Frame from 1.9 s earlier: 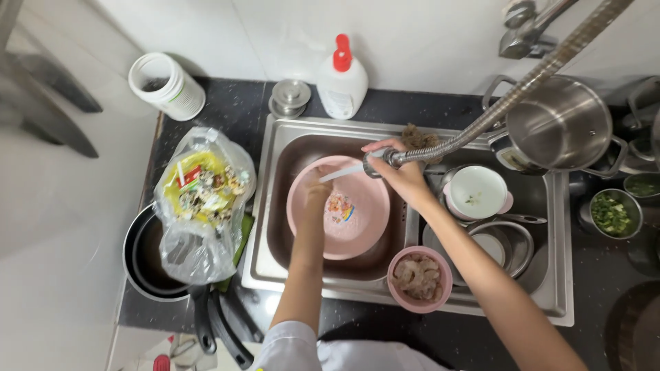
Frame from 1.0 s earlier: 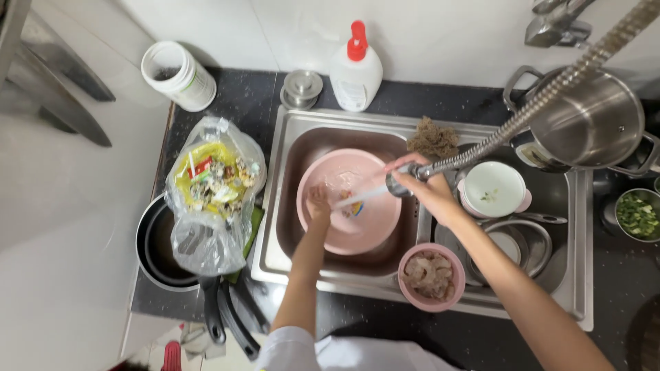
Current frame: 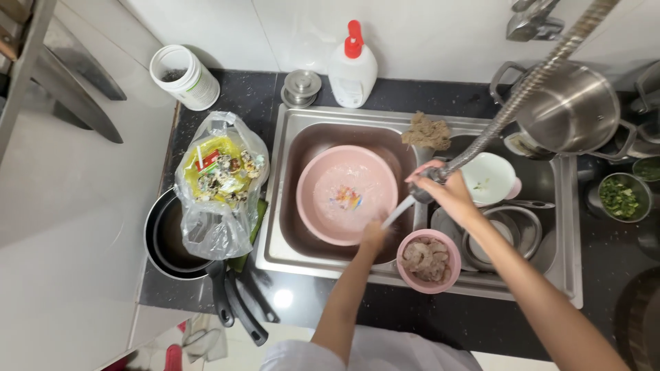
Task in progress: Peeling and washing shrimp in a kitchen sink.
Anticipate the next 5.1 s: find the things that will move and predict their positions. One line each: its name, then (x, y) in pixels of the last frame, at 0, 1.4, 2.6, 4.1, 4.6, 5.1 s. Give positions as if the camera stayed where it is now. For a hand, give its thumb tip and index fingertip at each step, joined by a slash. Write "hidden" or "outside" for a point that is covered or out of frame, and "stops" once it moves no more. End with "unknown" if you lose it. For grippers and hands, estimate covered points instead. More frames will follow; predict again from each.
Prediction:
large pink plastic basin: (346, 195) (319, 192) (320, 172) (329, 194) (342, 189) (342, 189)
chrome faucet spray head on flexible hose: (428, 184) (421, 186) (460, 177) (443, 190) (444, 186) (431, 173)
left hand: (386, 225)/(383, 218) (311, 172)/(315, 177) (307, 149)/(315, 159) (359, 202)/(352, 183) (388, 221)/(385, 197) (385, 203)/(384, 204)
right hand: (417, 179)/(416, 176) (409, 180)/(409, 176) (447, 176)/(451, 170) (429, 182)/(428, 180) (428, 180)/(430, 176) (419, 168)/(422, 163)

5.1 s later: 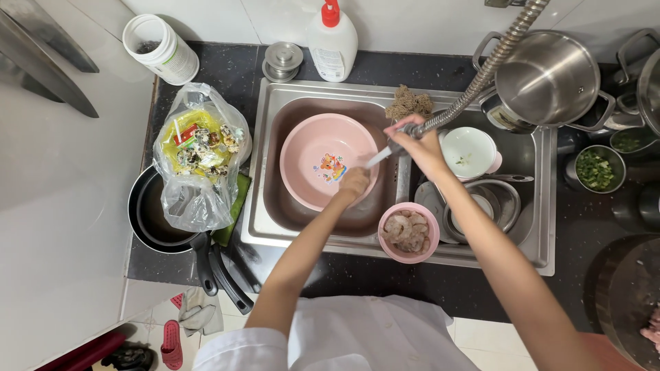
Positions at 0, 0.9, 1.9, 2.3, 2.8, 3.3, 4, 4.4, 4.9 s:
small pink bowl: (408, 233) (391, 217) (359, 171) (329, 163) (329, 173) (328, 172) (334, 177) stops
chrome faucet spray head on flexible hose: (405, 137) (410, 145) (401, 141) (401, 141) (401, 141) (385, 122) stops
bunch of raw peeled shrimp: (406, 231) (390, 217) (356, 166) (331, 161) (330, 168) (329, 169) (342, 179) (339, 174) (336, 180)
left hand: (369, 175)/(369, 176) (371, 208)/(367, 205) (370, 170)/(360, 158) (345, 163)/(335, 151) (346, 179)/(339, 159) (343, 180)/(340, 161) (339, 176)/(335, 171) (341, 173)/(325, 155) (334, 175)/(333, 172)
right hand: (395, 133)/(398, 128) (419, 138)/(407, 131) (374, 173)/(379, 174) (346, 164)/(340, 168) (398, 174)/(418, 154) (380, 132)/(402, 114) (351, 170)/(347, 172) (344, 173)/(350, 174) (343, 185)/(347, 177)

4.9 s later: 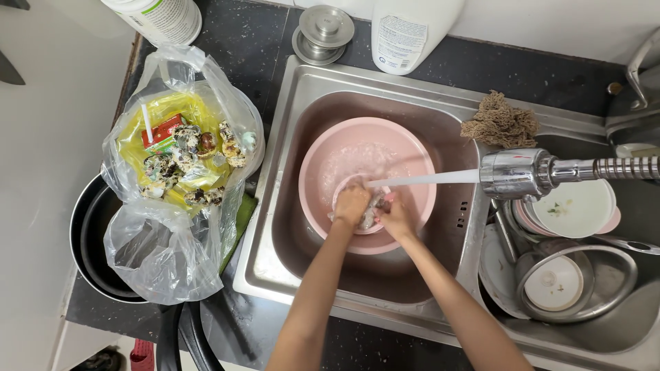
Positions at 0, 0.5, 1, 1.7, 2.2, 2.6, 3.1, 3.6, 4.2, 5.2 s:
small pink bowl: (363, 203) (365, 201) (364, 202) (361, 197) (408, 168) (424, 201) (433, 205) (441, 214) (459, 276) (477, 314)
bunch of raw peeled shrimp: (372, 208) (373, 212) (375, 208) (363, 208) (363, 201) (363, 200) (349, 197) (364, 210) (355, 198) (372, 203)
left hand: (367, 195)/(364, 190) (370, 234)/(379, 192) (374, 198)/(367, 182) (350, 190)/(347, 178) (386, 189)/(354, 166) (371, 189)/(373, 180) (384, 182)/(383, 165) (362, 197)/(342, 171) (393, 200)/(368, 187) (347, 183)/(349, 185)
right hand: (377, 211)/(384, 200) (377, 216)/(378, 195) (380, 204)/(388, 179) (380, 193)/(387, 186) (423, 167)/(430, 163) (448, 198)/(457, 215) (456, 206)/(468, 225) (462, 211)/(471, 229) (479, 243)/(487, 260) outside

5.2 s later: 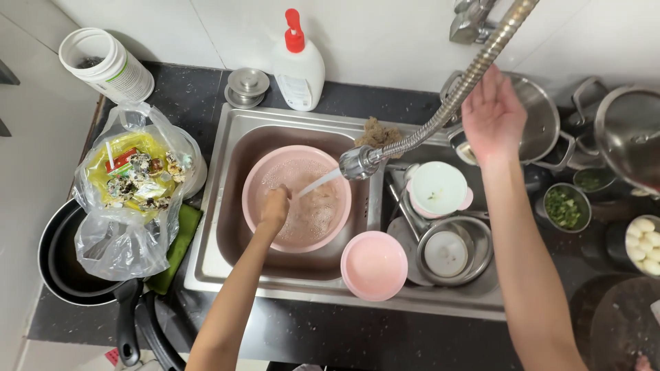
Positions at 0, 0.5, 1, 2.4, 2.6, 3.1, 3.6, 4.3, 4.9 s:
bunch of raw peeled shrimp: (307, 208) (301, 204) (299, 196) (334, 223) (329, 227) (323, 220) (318, 211) (319, 215) (320, 205)
left hand: (285, 194)/(287, 197) (297, 206)/(282, 189) (295, 205)/(285, 183) (316, 200)/(319, 196) (305, 196)/(302, 199) (315, 220)/(309, 215) (287, 183)/(290, 204) (306, 207)/(288, 202) (286, 182)/(296, 187)
right hand: (507, 82)/(492, 65) (574, 4)/outside (464, 116)/(463, 113) (331, 211)/(328, 190) (337, 219)/(340, 220) (321, 218)/(323, 206) (313, 190)/(323, 204) (313, 215)/(325, 215) (317, 189)/(312, 188)

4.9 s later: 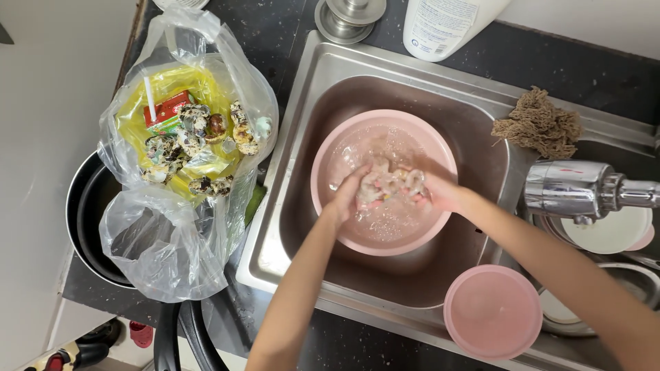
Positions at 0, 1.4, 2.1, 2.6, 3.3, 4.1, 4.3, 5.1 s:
bunch of raw peeled shrimp: (391, 185) (408, 194) (479, 299) (478, 305) stops
left hand: (370, 164)/(378, 170) (412, 190)/(408, 194) (519, 350)/(512, 308) (405, 225)/(402, 162) (387, 195)/(390, 172) (369, 207)/(361, 204) (379, 214)/(371, 207) (376, 171)/(382, 172)
right hand: (405, 178)/(396, 172) (453, 189)/(442, 201) (547, 326)/(519, 305) (498, 236)/(480, 234) (397, 173)/(403, 154) (368, 204)/(378, 199) (375, 210)/(378, 215) (379, 169)/(376, 171)

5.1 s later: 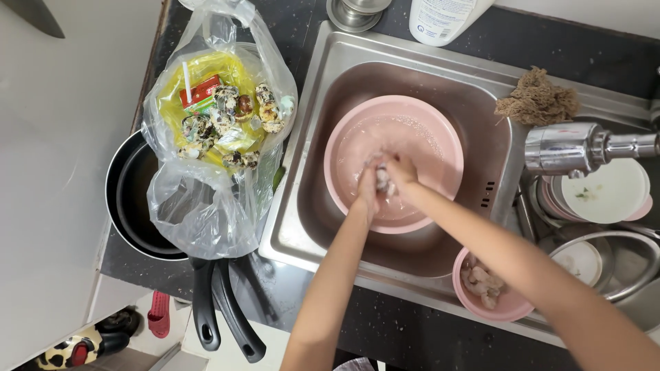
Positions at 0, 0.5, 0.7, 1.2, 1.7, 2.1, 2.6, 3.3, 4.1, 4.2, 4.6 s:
bunch of raw peeled shrimp: (483, 282) (483, 282) (483, 282) (515, 287) (544, 320) stops
left hand: (383, 157)/(388, 158) (385, 145)/(384, 144) (391, 159)/(392, 158) (512, 263)/(514, 250) (382, 188)/(372, 170) (436, 190)/(426, 167) (419, 213)/(409, 206) (399, 184)/(396, 178) (382, 183)/(385, 178) (408, 187)/(415, 185) (465, 248)/(474, 230)
right hand: (385, 156)/(382, 158) (396, 141)/(392, 145) (400, 155)/(396, 159) (547, 262)/(513, 257) (535, 237)/(506, 235) (491, 220)/(468, 221) (482, 225)/(462, 227) (505, 225)/(480, 224) (517, 224)/(498, 218) (521, 225)/(502, 217) (535, 231)/(517, 224)

